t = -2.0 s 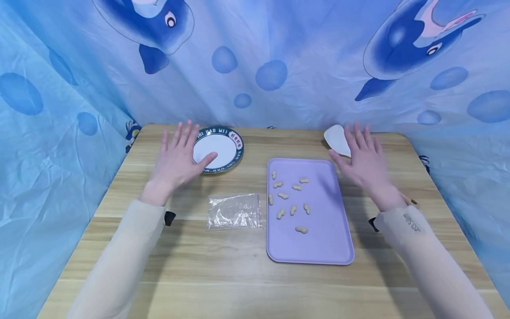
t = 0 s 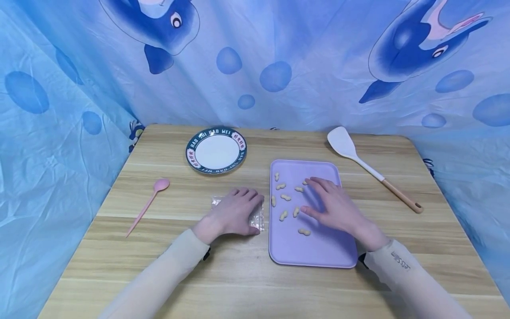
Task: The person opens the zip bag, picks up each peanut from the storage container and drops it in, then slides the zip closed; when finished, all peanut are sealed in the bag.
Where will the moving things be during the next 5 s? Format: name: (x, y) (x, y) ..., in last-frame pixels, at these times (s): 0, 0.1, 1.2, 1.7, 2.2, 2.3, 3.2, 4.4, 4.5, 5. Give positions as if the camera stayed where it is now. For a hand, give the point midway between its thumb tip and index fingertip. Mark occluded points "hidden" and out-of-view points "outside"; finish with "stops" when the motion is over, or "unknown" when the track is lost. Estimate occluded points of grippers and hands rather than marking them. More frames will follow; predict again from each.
clear plastic zip bag: (241, 214) (241, 214) (242, 213) (246, 212) (255, 207) (256, 207) (260, 209) (258, 216) stops
left hand: (257, 217) (257, 217) (257, 214) (259, 212) (266, 202) (268, 202) (273, 208) (274, 200) (272, 201) (270, 203)
right hand: (300, 195) (300, 196) (282, 204) (273, 204) (271, 199) (272, 199) (276, 206) (274, 203) (273, 203) (272, 206)

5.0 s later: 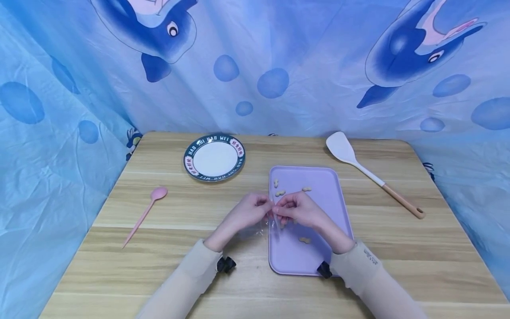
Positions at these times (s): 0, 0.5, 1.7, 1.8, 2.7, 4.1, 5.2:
left hand: (269, 210) (269, 216) (267, 217) (268, 217) (252, 213) (277, 217) (274, 215)
right hand: (271, 213) (272, 215) (272, 218) (273, 218) (285, 215) (281, 218) (280, 218)

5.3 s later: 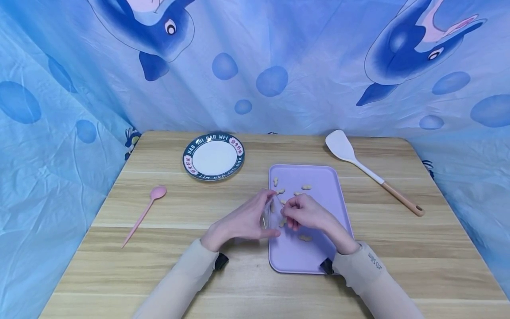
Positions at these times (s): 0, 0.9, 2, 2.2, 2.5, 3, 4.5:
peanut in shell: hidden (310, 216) (309, 215) (309, 216) (310, 216) (308, 210) (266, 218)
right hand: (281, 218) (303, 200) (308, 223) (309, 223) (310, 222) (307, 214) (274, 221)

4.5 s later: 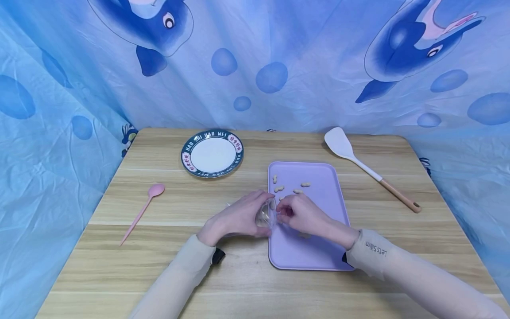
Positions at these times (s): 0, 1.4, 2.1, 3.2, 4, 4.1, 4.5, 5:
peanut in shell: (304, 236) (304, 235) (302, 228) (274, 214) hidden hidden hidden hidden
right hand: (274, 218) (303, 240) (302, 234) (274, 219) (276, 214) (277, 212) (289, 194) (305, 182)

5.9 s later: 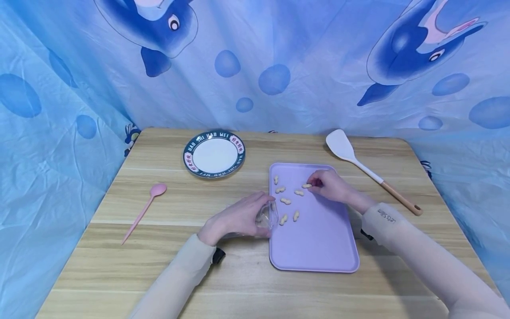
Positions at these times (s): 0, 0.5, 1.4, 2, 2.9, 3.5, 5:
peanut in shell: (307, 186) (300, 185) (276, 215) hidden hidden hidden hidden
peanut in shell: (300, 192) (300, 192) (300, 192) (300, 192) (300, 192) (300, 192) (282, 206)
right hand: (305, 188) (299, 189) (275, 221) (275, 219) (301, 190) (298, 196) (280, 211)

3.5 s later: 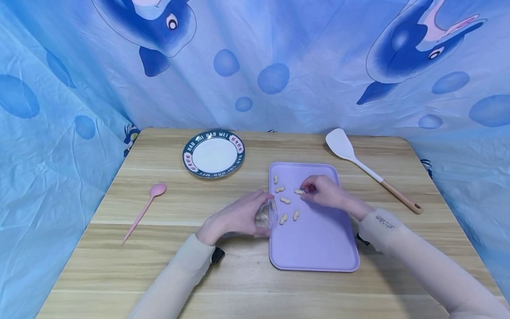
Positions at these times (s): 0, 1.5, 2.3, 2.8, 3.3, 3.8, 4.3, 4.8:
peanut in shell: (300, 191) (281, 205) (269, 215) hidden hidden hidden hidden hidden
right hand: (298, 195) (280, 211) (273, 219) (283, 207) (294, 199) (292, 212) stops

